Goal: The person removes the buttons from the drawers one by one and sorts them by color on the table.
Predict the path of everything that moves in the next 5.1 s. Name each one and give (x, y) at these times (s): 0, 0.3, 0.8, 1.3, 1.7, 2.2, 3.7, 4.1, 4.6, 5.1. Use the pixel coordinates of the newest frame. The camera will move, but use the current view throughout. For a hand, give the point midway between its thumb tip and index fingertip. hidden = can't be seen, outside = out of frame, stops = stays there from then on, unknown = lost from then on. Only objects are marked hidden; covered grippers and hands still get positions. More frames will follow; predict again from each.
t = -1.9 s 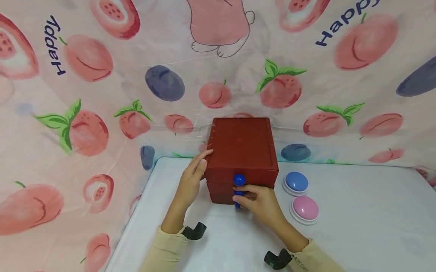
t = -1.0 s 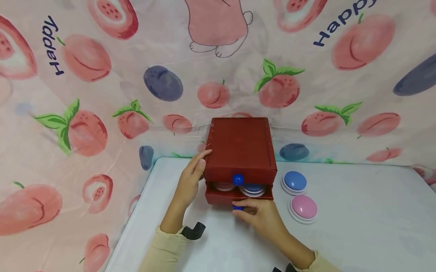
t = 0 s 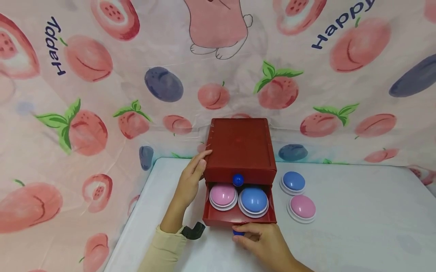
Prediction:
blue button with white base: (253, 201) (253, 201) (253, 201) (253, 201) (249, 201) (252, 204) (261, 200) (275, 200) (298, 192) (315, 185)
right hand: (233, 233) (233, 236) (237, 234) (252, 202) (249, 203) (250, 205) (262, 201) (275, 199) (297, 190) (314, 182)

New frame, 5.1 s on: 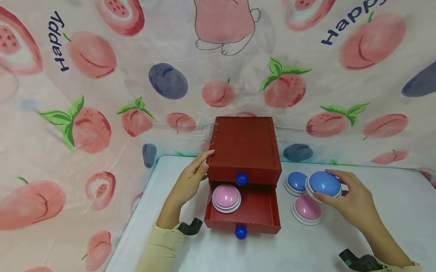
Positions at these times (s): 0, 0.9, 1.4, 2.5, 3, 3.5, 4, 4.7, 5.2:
right hand: (320, 182) (325, 180) (325, 180) (325, 181) (327, 177) (301, 182) (263, 199) (229, 200) (222, 197)

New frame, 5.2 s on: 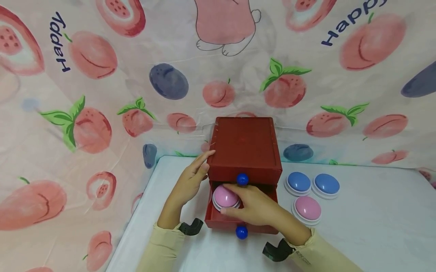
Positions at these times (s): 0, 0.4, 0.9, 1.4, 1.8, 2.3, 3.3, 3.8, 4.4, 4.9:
pink button with white base: (226, 198) (226, 202) (227, 204) (232, 204) (237, 206) (251, 203) (288, 199) (319, 196) (342, 202) (344, 207)
right hand: (222, 197) (224, 201) (225, 202) (230, 202) (234, 205) (246, 202) (284, 197) (315, 192) (337, 197) (343, 201)

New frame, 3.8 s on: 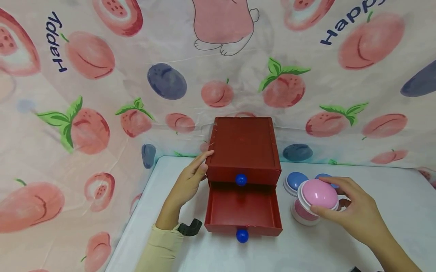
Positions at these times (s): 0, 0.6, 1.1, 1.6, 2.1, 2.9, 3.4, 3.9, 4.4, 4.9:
pink button with white base: (318, 196) (341, 202) (344, 208) (341, 212) stops
right hand: (315, 193) (336, 197) (343, 201) (340, 204) (338, 206) (337, 206) (338, 203) (305, 204) (268, 216) (244, 227)

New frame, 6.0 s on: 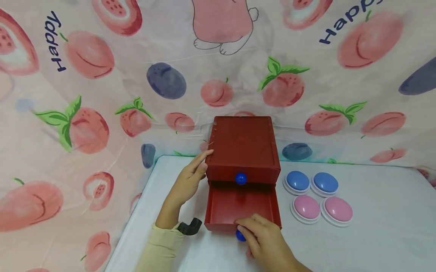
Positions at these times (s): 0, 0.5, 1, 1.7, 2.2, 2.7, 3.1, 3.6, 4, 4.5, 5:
red drawer with blue knob: (243, 210) (243, 209) (243, 208) (242, 202) (241, 193) (241, 193) (241, 193) (241, 192) (240, 188) stops
right hand: (236, 228) (236, 226) (237, 224) (237, 211) (237, 193) (241, 199) (236, 203) (236, 200) (236, 194) (237, 197) (238, 206)

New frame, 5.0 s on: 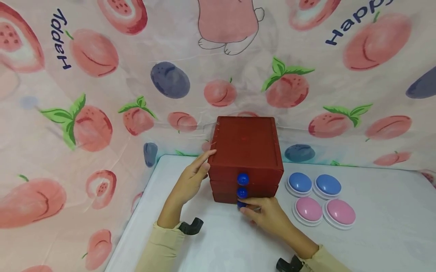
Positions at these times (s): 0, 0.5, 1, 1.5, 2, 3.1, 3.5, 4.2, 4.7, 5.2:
red drawer with blue knob: (240, 199) (241, 199) (242, 205) (243, 213) (243, 219) stops
green button with white base: hidden hidden (258, 212) (258, 212) (258, 212) (257, 222) (257, 220) (257, 218) (256, 217) (272, 216)
right hand: (240, 206) (238, 204) (237, 216) (237, 232) (236, 246) (256, 217) (255, 217) (256, 217) (254, 215) (270, 213)

